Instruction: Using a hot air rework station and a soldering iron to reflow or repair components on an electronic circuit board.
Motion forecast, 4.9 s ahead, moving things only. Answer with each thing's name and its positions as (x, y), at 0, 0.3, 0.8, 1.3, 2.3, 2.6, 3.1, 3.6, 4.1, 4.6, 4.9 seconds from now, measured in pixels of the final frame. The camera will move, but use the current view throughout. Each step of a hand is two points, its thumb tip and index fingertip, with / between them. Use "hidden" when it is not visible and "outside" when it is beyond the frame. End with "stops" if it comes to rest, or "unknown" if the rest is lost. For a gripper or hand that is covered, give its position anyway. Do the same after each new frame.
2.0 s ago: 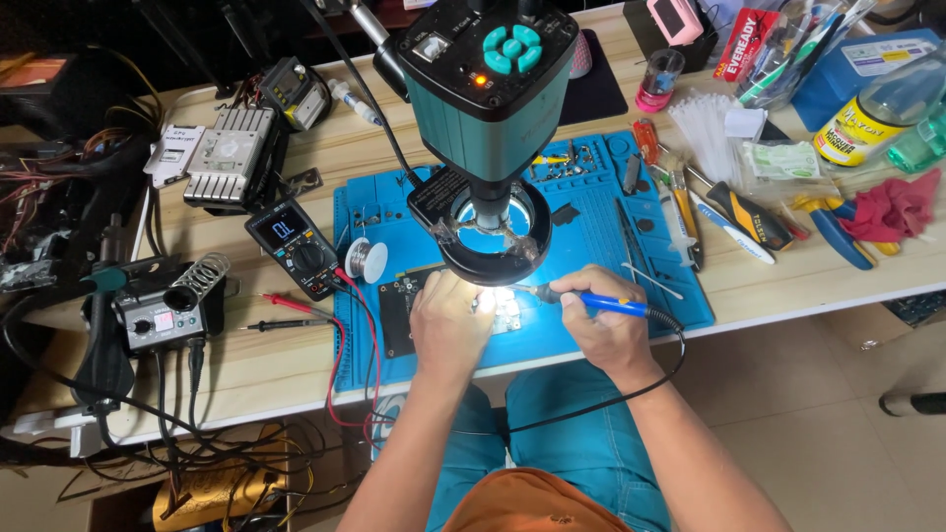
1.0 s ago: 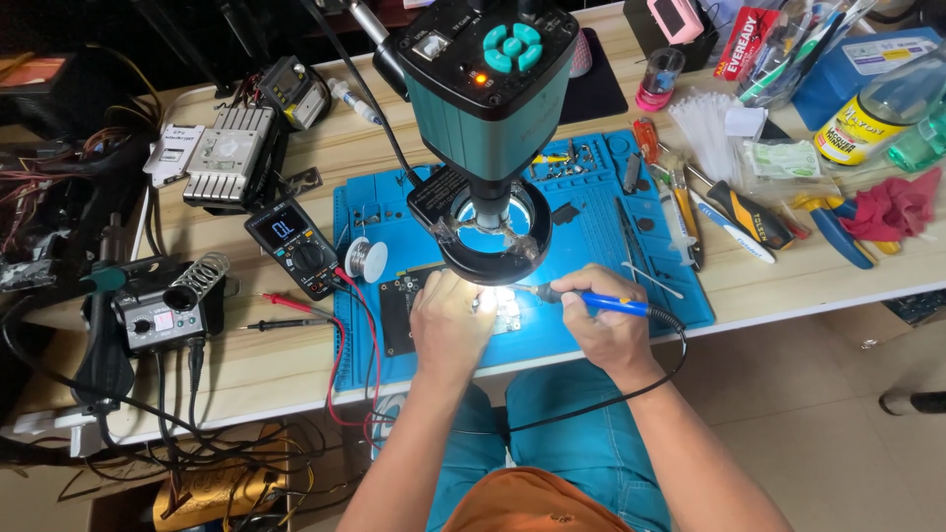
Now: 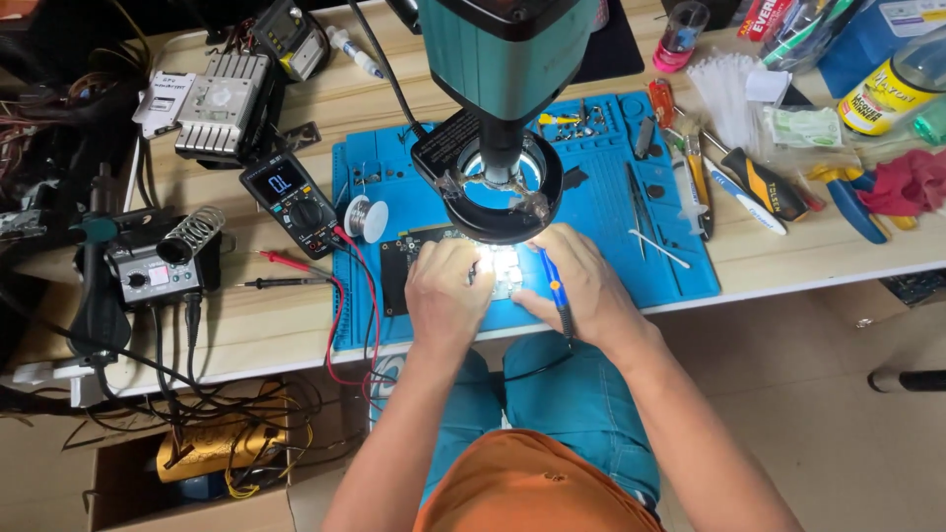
blue soldering iron: (553, 276) (547, 278) (547, 283) (546, 284) (616, 225) (614, 230) (605, 235) (602, 239) (597, 244) stops
right hand: (516, 292)/(526, 247) (516, 286)/(522, 250) (514, 290)/(519, 255) (515, 292)/(517, 257) (589, 223)/(576, 209) (591, 228)/(579, 221) (582, 234)/(570, 225) (577, 237)/(568, 229) (573, 241)/(563, 232) stops

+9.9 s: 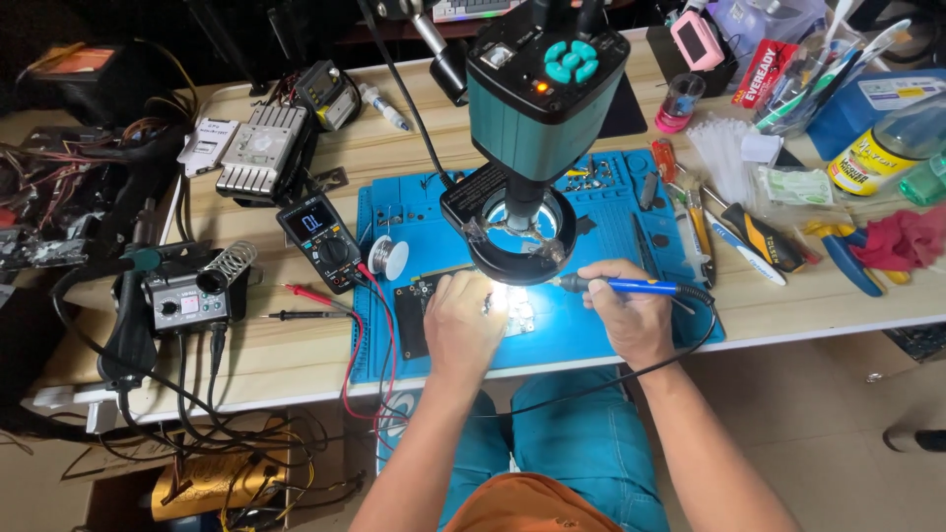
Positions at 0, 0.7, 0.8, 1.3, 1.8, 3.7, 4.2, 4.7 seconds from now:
blue soldering iron: (613, 285) (621, 282) (623, 282) (630, 280) (651, 278) (355, 528) (387, 496) (385, 499)
black hot air gun: (130, 325) (130, 325) (130, 325) (130, 325) (130, 325) hidden (447, 477) (452, 470)
left hand: (489, 295)/(492, 305) (463, 308)/(465, 314) (455, 307)/(456, 306) (448, 250)/(452, 258) (464, 261)/(452, 239) unknown
right hand: (591, 281)/(581, 273) (598, 280)/(588, 270) (595, 277)/(587, 268) (600, 271)/(591, 262) (625, 273)/(616, 256) outside outside/(383, 519) (418, 483)/(371, 488)

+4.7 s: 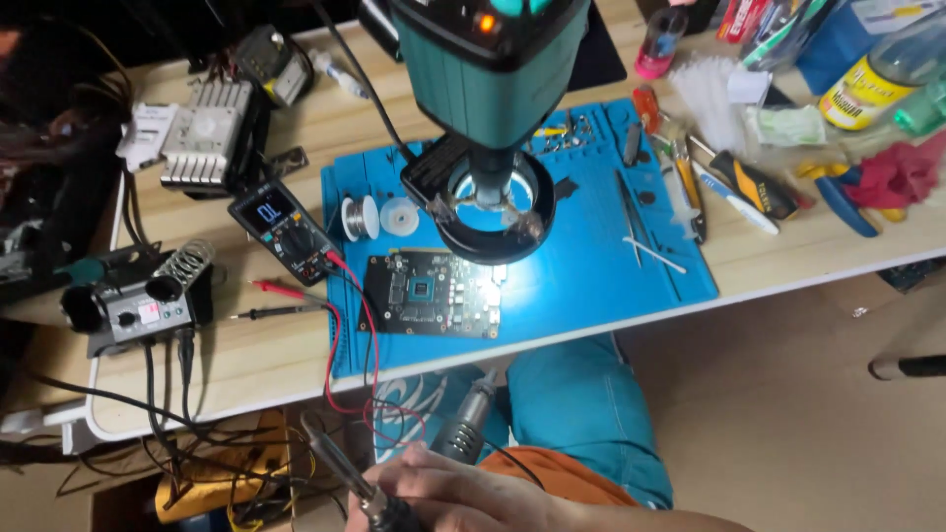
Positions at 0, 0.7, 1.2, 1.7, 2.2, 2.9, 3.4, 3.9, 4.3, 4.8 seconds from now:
blue soldering iron: (377, 505) (543, 342) (523, 338) (517, 333) (518, 324) (528, 323) (530, 323) (531, 318) (531, 316) (535, 326)
black hot air gun: (446, 465) (318, 493) (329, 487) (326, 487) (324, 489) (333, 482) (323, 492) (324, 474) (330, 460) (332, 463)
left hand: (353, 452)/(409, 410) (373, 483)/(333, 423) (367, 469)/(334, 415) (369, 463)/(314, 424) (368, 464)/(312, 425) (381, 458)/(342, 407) (380, 461)/(346, 408) (394, 435)/(359, 383) stops
right hand: (411, 484)/(361, 495) (506, 353)/(518, 318) (488, 342)/(500, 319) (494, 332)/(495, 315) (497, 322)/(498, 301) (508, 325)/(508, 302) (493, 332)/(511, 308) (496, 327)/(513, 303) (497, 323)/(512, 298) (506, 328)/(517, 303)

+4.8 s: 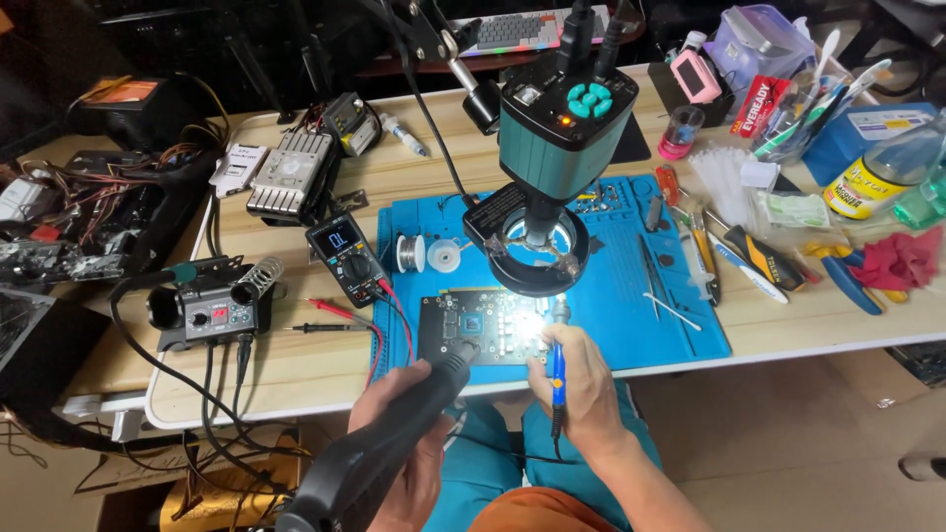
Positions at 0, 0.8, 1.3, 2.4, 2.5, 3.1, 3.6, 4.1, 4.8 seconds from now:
blue soldering iron: (559, 359) (559, 369) (561, 377) (550, 353) (549, 350) (560, 354) (633, 313) (632, 285) (617, 296)
black hot air gun: (384, 440) (381, 440) (383, 440) (385, 414) (384, 410) (393, 401) (418, 362) (441, 336) (452, 334)
left hand: (440, 419)/(411, 371) (435, 417)/(399, 368) (442, 412)/(407, 364) (444, 398)/(418, 353) (446, 393)/(420, 349) (453, 377)/(427, 334) (483, 348)/(440, 300) (489, 333)/(458, 295) (493, 332)/(463, 297)
right hand: (532, 359)/(545, 336) (529, 369)/(543, 344) (527, 375)/(544, 353) (526, 347)/(536, 323) (525, 346)/(535, 322) (536, 346)/(547, 321) (612, 300)/(607, 277) (608, 281)/(599, 278) (593, 289)/(587, 285)

